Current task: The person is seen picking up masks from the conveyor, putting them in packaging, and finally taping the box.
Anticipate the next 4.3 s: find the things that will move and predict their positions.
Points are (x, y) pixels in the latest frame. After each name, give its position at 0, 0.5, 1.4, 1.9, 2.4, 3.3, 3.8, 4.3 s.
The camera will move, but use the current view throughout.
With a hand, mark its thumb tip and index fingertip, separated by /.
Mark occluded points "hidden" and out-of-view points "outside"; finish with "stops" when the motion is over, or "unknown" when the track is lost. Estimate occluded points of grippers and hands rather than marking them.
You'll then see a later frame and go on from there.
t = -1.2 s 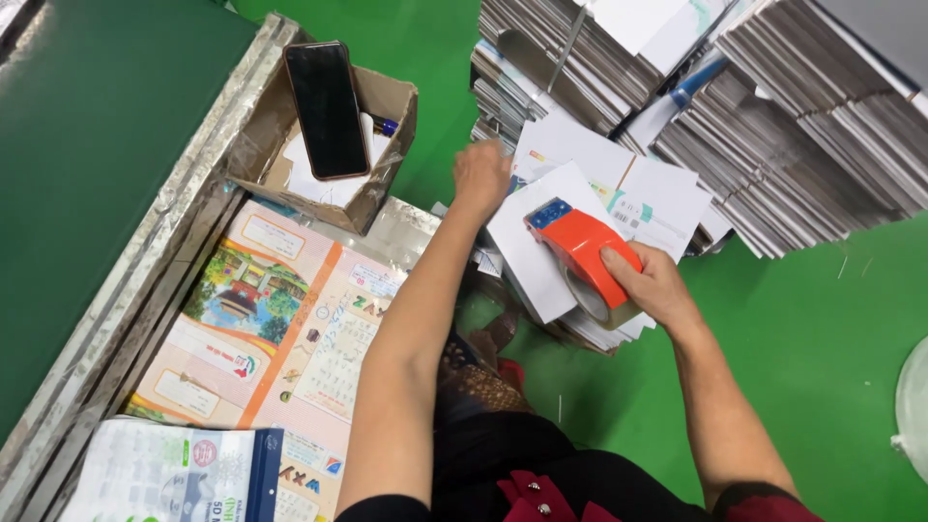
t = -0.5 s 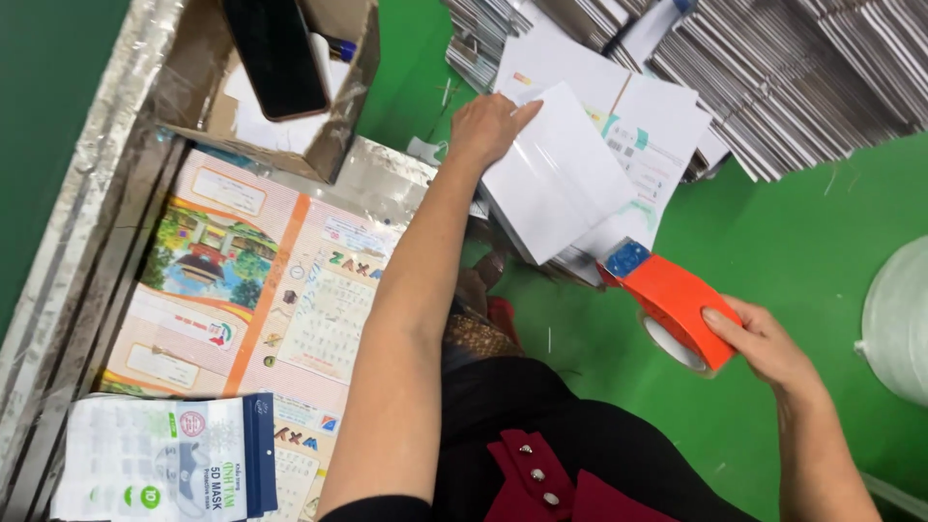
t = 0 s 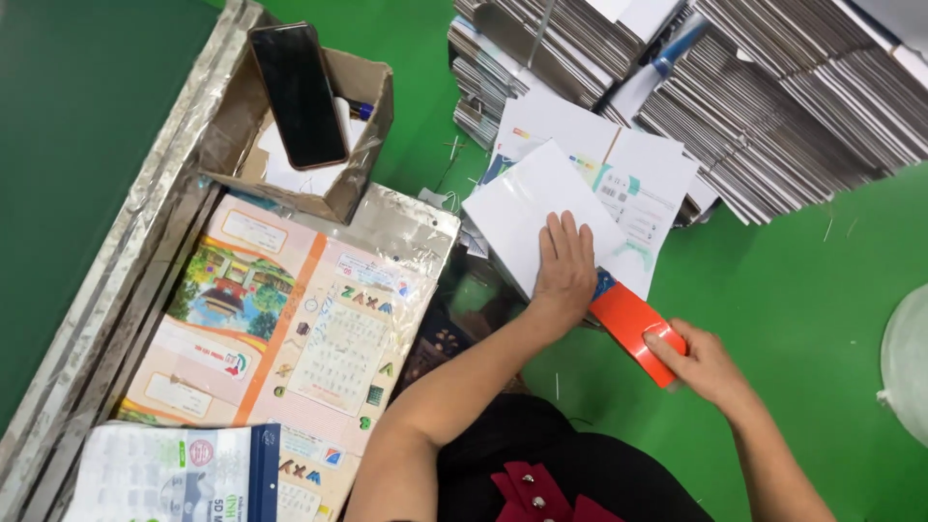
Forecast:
orange tape dispenser: (634, 329) (658, 281) (644, 239) stops
small white cardboard box: (538, 216) (546, 188) hidden outside stops
white and blue printed mask carton: hidden hidden hidden hidden (708, 105) (514, 206) (587, 162) (608, 186)
left hand: (586, 265)/(581, 222) (550, 168)/(537, 148) outside (68, 134)/(199, 1) (392, 153)/(352, 70) (535, 166)/(477, 65) (551, 130)/(514, 79) (569, 209)/(565, 126)
right hand: (647, 337)/(651, 348) (653, 296)/(682, 291) outside unknown

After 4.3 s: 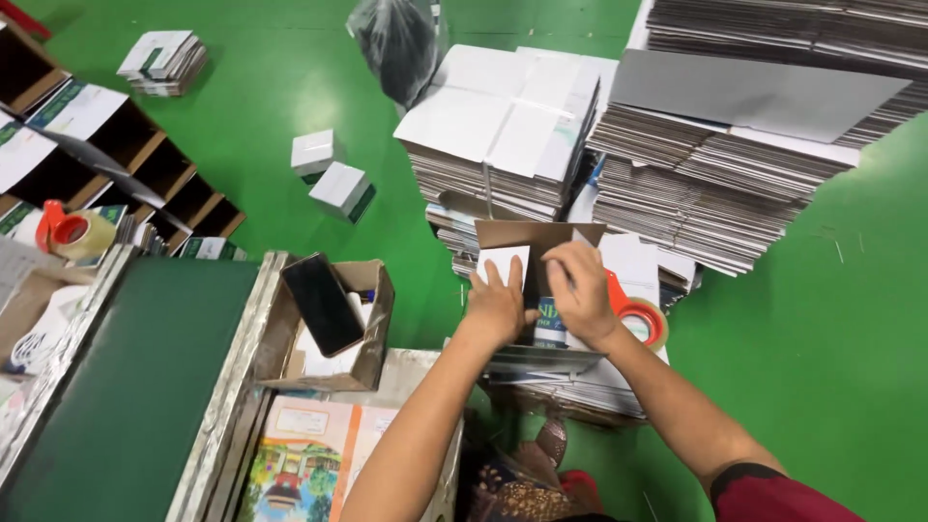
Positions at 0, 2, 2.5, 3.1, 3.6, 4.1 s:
orange tape dispenser: (637, 318) hidden hidden (614, 261) (540, 303) (535, 285)
white and blue printed mask carton: (539, 286) (494, 306) (501, 320) (509, 314) (484, 339) (484, 339)
left hand: (537, 312)/(509, 253) (515, 275)/(479, 251) (512, 277)/(484, 263) (512, 286)/(482, 255) (446, 243)/(460, 251) (462, 255)/(468, 257)

